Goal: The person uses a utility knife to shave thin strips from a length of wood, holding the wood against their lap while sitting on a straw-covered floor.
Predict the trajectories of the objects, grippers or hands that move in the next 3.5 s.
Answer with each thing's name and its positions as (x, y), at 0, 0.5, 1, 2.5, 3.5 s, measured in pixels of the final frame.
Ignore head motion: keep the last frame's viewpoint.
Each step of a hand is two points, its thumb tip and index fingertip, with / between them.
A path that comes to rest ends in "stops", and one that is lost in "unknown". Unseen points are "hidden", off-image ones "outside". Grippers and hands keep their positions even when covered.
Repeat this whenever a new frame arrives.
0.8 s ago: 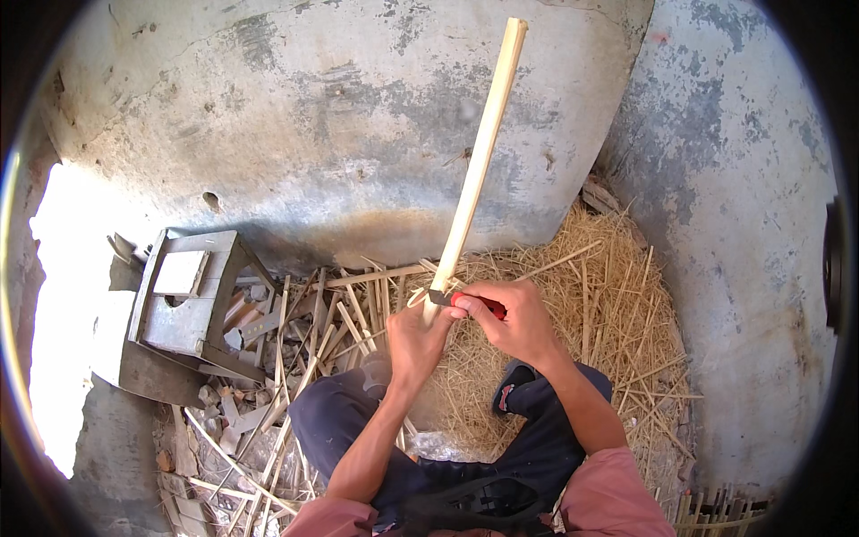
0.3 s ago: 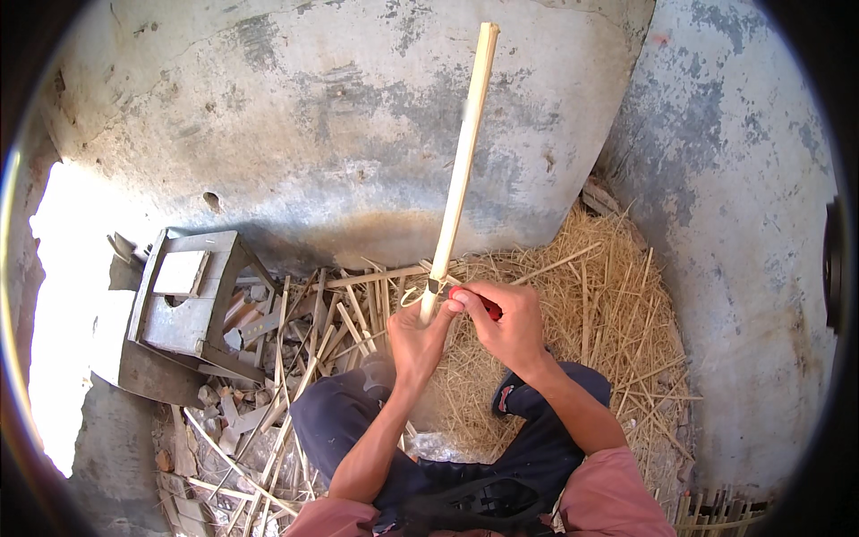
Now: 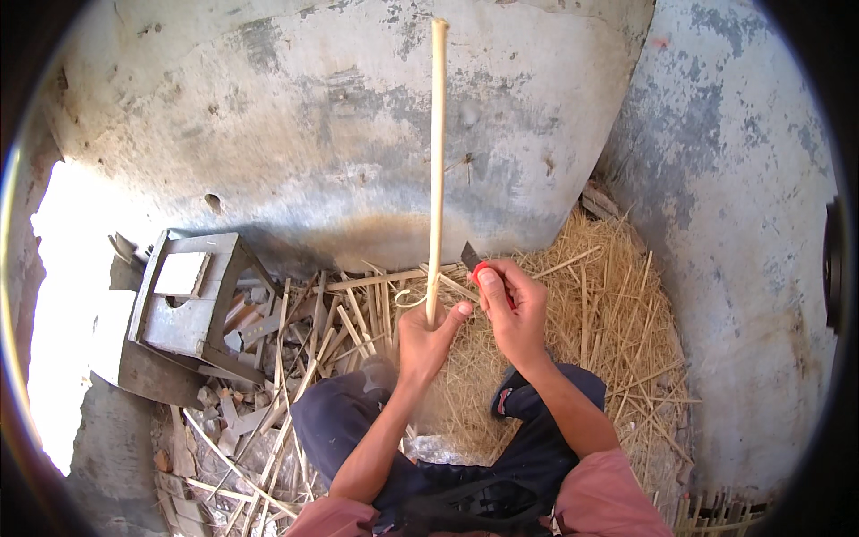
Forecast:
long pale wooden strip: (438, 181) (444, 185) (477, 185) (448, 189) (474, 189)
red utility knife: (485, 273) (473, 295) (468, 299) (493, 281) (494, 276)
left hand: (466, 302)/(443, 331) (469, 305)/(457, 303) (464, 304)/(454, 302) (463, 303)/(449, 316) (469, 311)/(461, 291)
right hand: (481, 272)/(472, 274) (468, 298)/(468, 293) (464, 302)/(463, 296) (465, 287)/(476, 263) (463, 284)/(465, 282)

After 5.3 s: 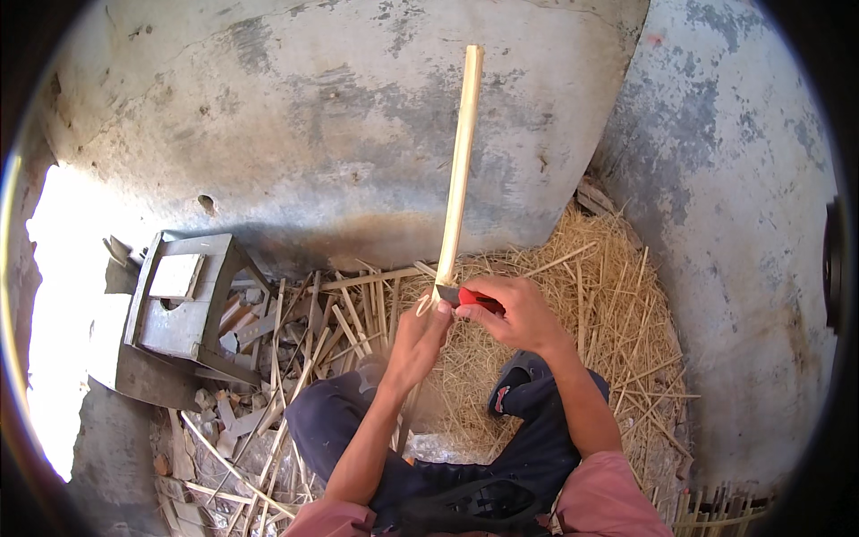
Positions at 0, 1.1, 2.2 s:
red utility knife: (471, 298) (466, 302) (452, 296)
left hand: (445, 301)/(453, 306) (460, 309)/(451, 301) (444, 298)/(433, 313)
right hand: (460, 313)/(467, 294) (467, 316)/(455, 287) (454, 298)/(446, 285)

